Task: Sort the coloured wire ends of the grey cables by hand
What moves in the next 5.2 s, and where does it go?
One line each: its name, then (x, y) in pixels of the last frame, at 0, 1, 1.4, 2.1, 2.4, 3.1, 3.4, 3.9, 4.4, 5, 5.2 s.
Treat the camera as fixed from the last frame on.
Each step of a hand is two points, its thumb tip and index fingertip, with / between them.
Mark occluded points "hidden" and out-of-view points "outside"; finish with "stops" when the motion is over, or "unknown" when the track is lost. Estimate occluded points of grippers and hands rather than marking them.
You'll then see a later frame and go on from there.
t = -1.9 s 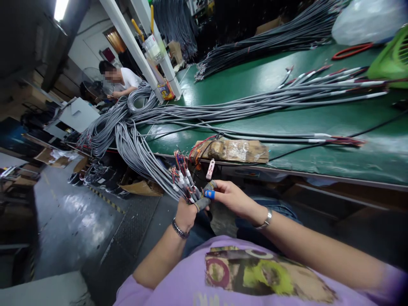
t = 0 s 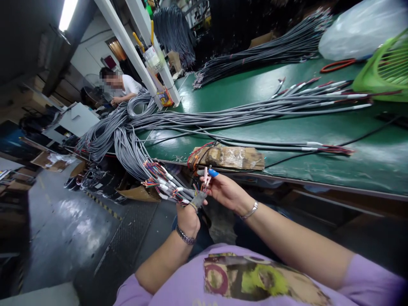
left hand: (201, 192)/(202, 200) (206, 188)/(205, 196) (205, 191)/(204, 198) (211, 201)/(208, 204) (205, 198)/(203, 202) (204, 191)/(201, 197) (207, 190)/(205, 196) (202, 193)/(200, 200) (203, 197)/(201, 202) (199, 189)/(197, 195) (202, 188)/(200, 195)
right hand: (209, 169)/(204, 175) (214, 163)/(202, 176) (215, 163)/(204, 175) (208, 198)/(210, 199) (208, 196)/(211, 198) (214, 166)/(206, 177) (213, 165)/(205, 175) (214, 185)/(209, 192) (206, 194)/(211, 198) (212, 168)/(205, 179) (211, 169)/(204, 177)

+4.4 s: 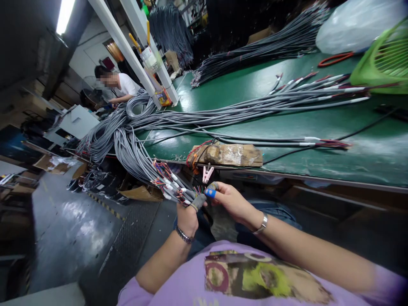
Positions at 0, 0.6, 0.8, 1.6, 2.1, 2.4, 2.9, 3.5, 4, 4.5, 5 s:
left hand: (202, 195)/(201, 200) (198, 187)/(196, 193) (201, 186)/(199, 193) (198, 191)/(198, 195) (202, 192)/(201, 197) (203, 191)/(202, 197) (200, 194)/(199, 199) stops
right hand: (205, 191)/(210, 195) (211, 166)/(204, 177) (210, 166)/(203, 175) (211, 166)/(204, 175) (202, 190)/(205, 191) (205, 188)/(208, 191) (203, 192)/(210, 198) (213, 183)/(212, 190) (213, 192)/(212, 189) (204, 197)/(209, 199) (207, 190)/(208, 193)

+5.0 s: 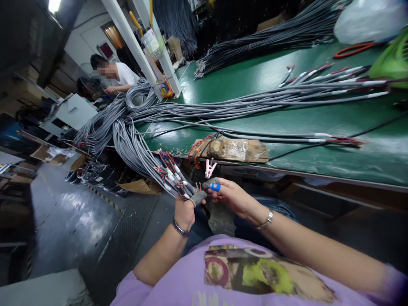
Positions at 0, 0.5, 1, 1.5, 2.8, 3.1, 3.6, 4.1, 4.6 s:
left hand: (204, 191)/(200, 195) (202, 190)/(199, 194) (202, 191)/(199, 194) (204, 184)/(201, 190) (206, 181)/(201, 186) (204, 186)/(201, 191) (213, 198)/(209, 198) (206, 193)/(203, 196) (202, 191)/(201, 193)
right hand: (209, 185)/(210, 188) (206, 190)/(210, 192) (206, 190)/(210, 192) (215, 166)/(208, 177) (217, 157)/(201, 168) (214, 171)/(208, 181) (205, 187)/(206, 191) (205, 190)/(206, 193) (218, 167)/(213, 176)

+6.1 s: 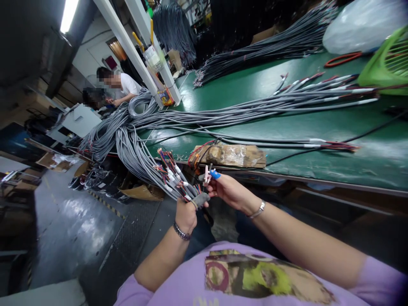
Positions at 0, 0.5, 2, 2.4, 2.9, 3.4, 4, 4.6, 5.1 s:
left hand: (207, 194)/(205, 195) (201, 183)/(199, 184) (202, 184)/(199, 186) (203, 184)/(201, 189) (201, 197)/(198, 199) (206, 203)/(204, 209) (203, 202)/(201, 206) (205, 203)/(200, 208) (210, 202)/(208, 204)
right hand: (210, 171)/(206, 180) (214, 167)/(208, 179) (210, 166)/(205, 173) (209, 167)/(204, 171) (210, 187)/(206, 186) (200, 201)/(207, 202) (210, 192)/(213, 196) (205, 204)/(208, 204) (205, 197)/(208, 197)

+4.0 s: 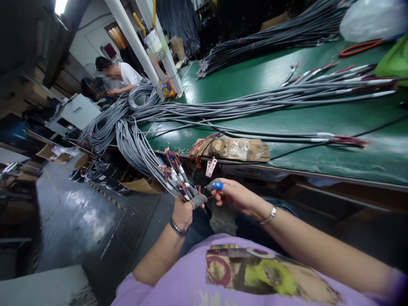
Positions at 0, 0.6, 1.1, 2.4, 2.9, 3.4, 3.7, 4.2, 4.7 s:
left hand: (205, 195)/(202, 199) (206, 196)/(201, 201) (211, 195)/(209, 197) (208, 196)/(205, 198) (210, 198)/(207, 201) (203, 194)/(201, 198) (199, 192)/(197, 196) (202, 185)/(199, 187) (203, 179)/(202, 181)
right hand: (212, 185)/(214, 189) (206, 196)/(209, 196) (206, 190)/(209, 190) (203, 191)/(206, 194) (203, 189)/(208, 194) (202, 190)/(207, 193) (209, 187)/(215, 190) (218, 160)/(209, 171) (210, 158)/(207, 167)

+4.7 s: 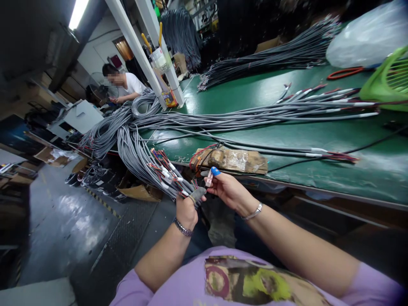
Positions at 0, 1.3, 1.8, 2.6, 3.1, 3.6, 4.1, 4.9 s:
bundle of grey cables with coloured wire ends: (152, 172) (153, 175) (155, 176) (153, 178) (152, 174) (154, 175) (144, 174) (136, 183)
left hand: (203, 189)/(201, 191) (207, 191)/(206, 195) (214, 190)/(210, 195) (208, 202)/(207, 204) (204, 194)/(202, 194) (210, 191)/(207, 192) (188, 195)/(189, 196) (180, 200)/(182, 202)
right hand: (209, 168)/(207, 177) (213, 170)/(207, 176) (213, 170)/(204, 175) (203, 198)/(207, 200) (214, 171)/(207, 177) (214, 169)/(209, 177) (220, 184)/(218, 187) (210, 204)/(209, 205)

